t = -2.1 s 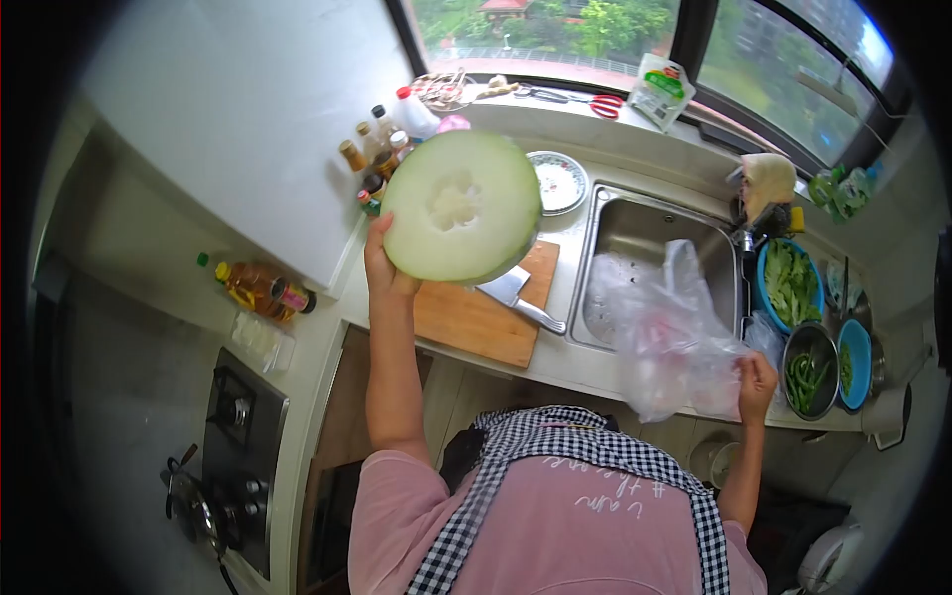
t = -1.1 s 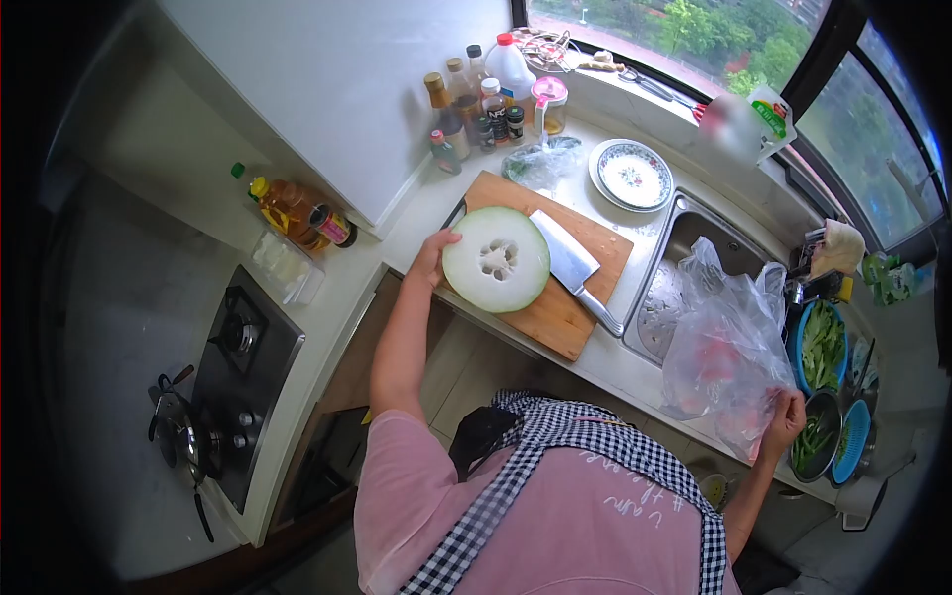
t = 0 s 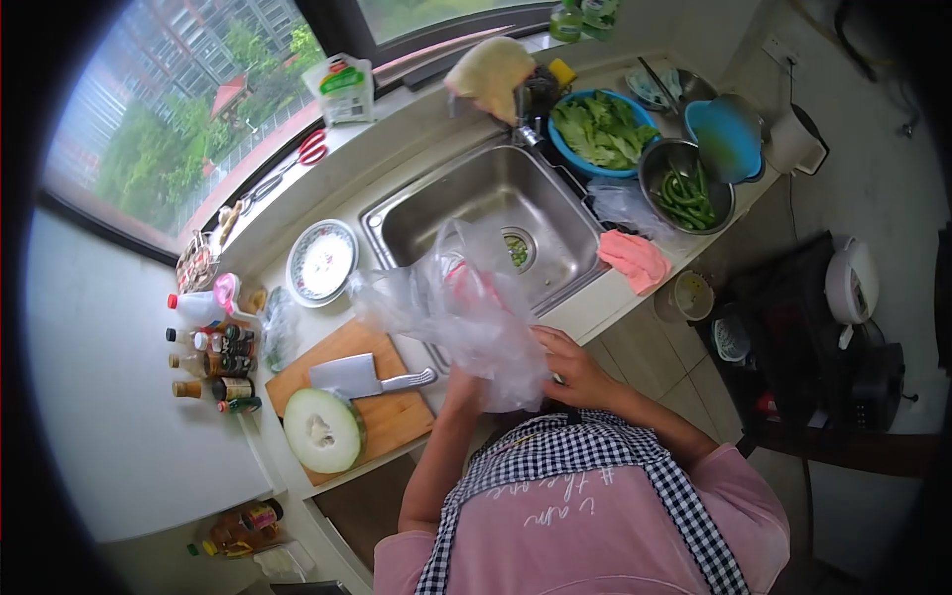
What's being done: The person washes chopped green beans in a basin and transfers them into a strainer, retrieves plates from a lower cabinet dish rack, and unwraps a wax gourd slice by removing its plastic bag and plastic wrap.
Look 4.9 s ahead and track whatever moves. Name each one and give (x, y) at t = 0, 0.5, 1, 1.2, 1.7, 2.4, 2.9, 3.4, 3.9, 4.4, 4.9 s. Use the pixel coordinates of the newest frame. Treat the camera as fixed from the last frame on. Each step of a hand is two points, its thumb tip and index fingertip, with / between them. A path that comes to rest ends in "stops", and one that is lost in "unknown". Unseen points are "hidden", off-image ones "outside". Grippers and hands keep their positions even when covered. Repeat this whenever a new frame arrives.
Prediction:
clear plastic bag with red print: (461, 315) (574, 271) (627, 256) (631, 240) (543, 255) (589, 257) (652, 282) (725, 230) (794, 217) (799, 191) (790, 259)
pale bluish plastic bag: (625, 205) (625, 205) (636, 202) (660, 196) (499, 182) (525, 168) (632, 218) (798, 250) (781, 236) hidden hidden
steel strainer bowl of green peppers: (686, 187) (689, 184) (719, 186) (744, 199) (694, 194) (687, 185) stops
left hand: (494, 345)/(491, 324) (550, 295)/(542, 238) (624, 227)/(622, 206) (626, 207)/(622, 198) (475, 238)/(476, 234) (519, 259)/(523, 243) (614, 297)/(624, 276) (670, 242)/(689, 219) (778, 194)/(766, 192) (787, 202)/(781, 192) (784, 303)/(782, 289)
right hand: (542, 377)/(527, 361) (713, 221)/(711, 224) (744, 233)/(741, 233) (765, 249)/(760, 245) (720, 232)/(717, 231) (718, 235)/(713, 242) (620, 255)/(618, 222) (807, 255)/(820, 248) (786, 241)/(797, 226) (794, 277)/(797, 260) (780, 283)/(777, 269)

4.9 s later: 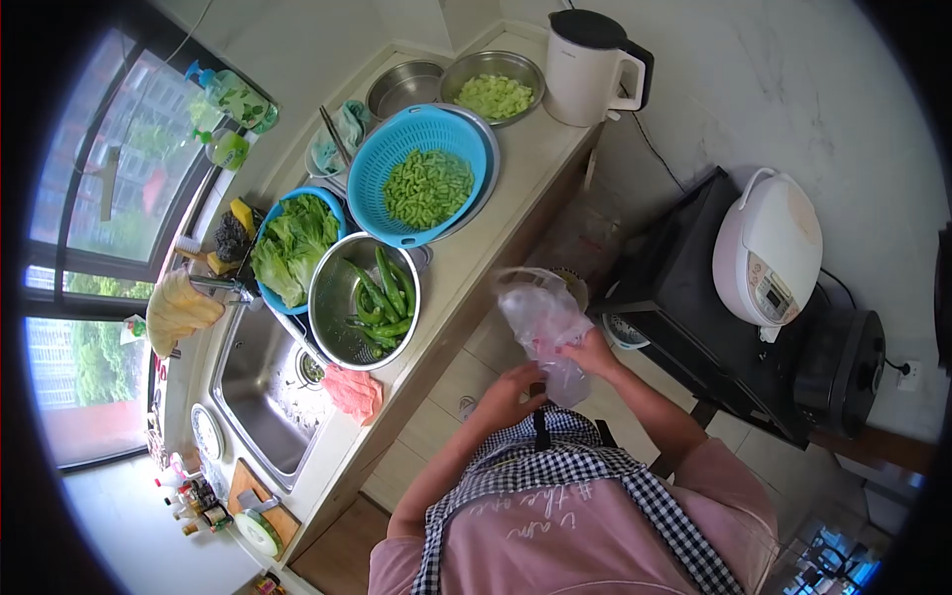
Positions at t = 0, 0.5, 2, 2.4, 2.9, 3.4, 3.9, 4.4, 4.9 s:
wax gourd slice: (257, 533) (257, 533) (257, 533) (257, 533) (257, 533) (257, 532) (246, 541) (228, 555) (252, 559)
clear plastic bag with red print: (546, 330) (532, 336) (329, 336) (353, 289) (285, 386) stops
left hand: (540, 397)/(542, 373) (468, 429)/(451, 377) (304, 507)/(305, 498) (300, 517)/(301, 509) (267, 567)/(267, 564) (252, 541)/(258, 537) (241, 550)/(244, 546) (222, 570)/(225, 554) (248, 571)/(239, 554)
right hand: (560, 346)/(558, 322) (556, 370)/(536, 341) (293, 370)/(289, 362) (348, 340)/(348, 327) (245, 469)/(232, 458) (258, 531)/(256, 512) (251, 542)/(245, 524) (235, 556)/(222, 537) (223, 573)/(213, 574)

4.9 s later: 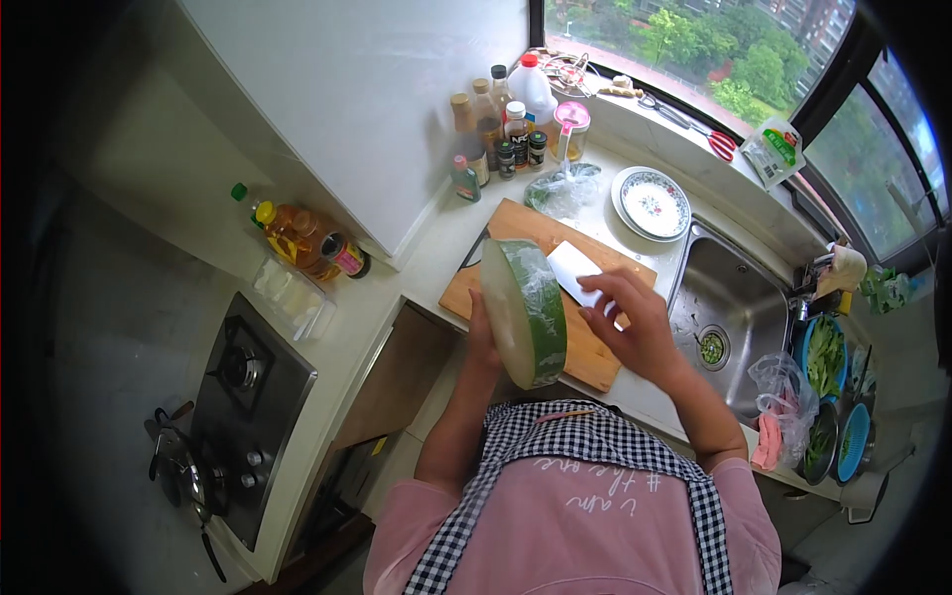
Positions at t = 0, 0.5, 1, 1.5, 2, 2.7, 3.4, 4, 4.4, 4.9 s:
wax gourd slice: (524, 312) (521, 318) (518, 290) (521, 298) (515, 308) (506, 324) (478, 323) (466, 325) (430, 331) (441, 339)
clear plastic wrap: (533, 297) (532, 299) (541, 274) (541, 276) (537, 286) (505, 294) (479, 299) (461, 296) (426, 306) (439, 290)
left hand: (469, 288)/(517, 275) (459, 295)/(508, 280) (441, 286)/(485, 269) (455, 278)/(502, 266) (452, 290)/(496, 278) (476, 295)/(512, 288) (464, 312)/(516, 301) (470, 312)/(521, 308) (436, 320)/(487, 309) (438, 312)/(496, 315)
right hand: (592, 313)/(584, 280) (561, 293)/(557, 282) (573, 233)/(575, 230) (572, 228)/(577, 221) (559, 255)/(546, 241) (513, 256)/(503, 253) (481, 233)/(471, 239) (517, 294)/(512, 256) (479, 234)/(477, 245) (466, 187)/(468, 191)

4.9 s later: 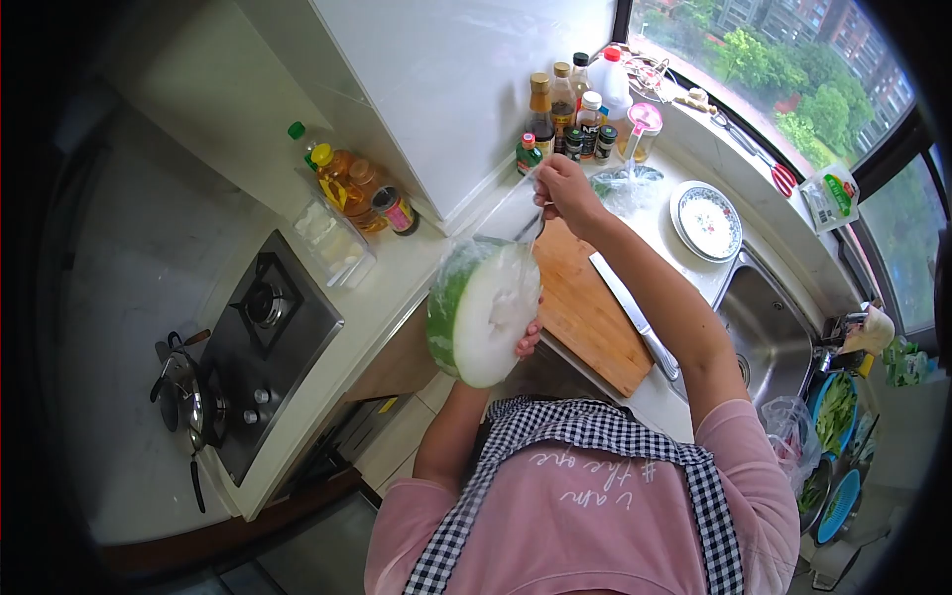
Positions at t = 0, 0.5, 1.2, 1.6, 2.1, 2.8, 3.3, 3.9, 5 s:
wax gourd slice: (483, 312) (522, 313) (670, 259) (696, 311) (680, 352) (697, 370) (701, 391) (701, 381) (692, 330)
clear plastic wrap: (491, 265) (529, 274) (677, 219) (713, 291) (711, 328) (719, 350) (722, 371) (725, 360) (717, 303)
left hand: (486, 286)/(541, 300) (510, 302)/(546, 312) (653, 281)/(623, 227) (702, 347)/(695, 290) (743, 292)/(736, 297) (717, 346)/(709, 345) (719, 356)/(714, 356) (720, 345)/(714, 348) (745, 323)/(753, 316)
right hand: (534, 170)/(536, 174) (587, 201)/(582, 200) (708, 281)/(674, 245) (703, 320)/(670, 290) (701, 334)/(677, 320) (697, 344)/(678, 330) (701, 370)/(685, 356) (696, 358)/(680, 350) (729, 345)/(709, 318)

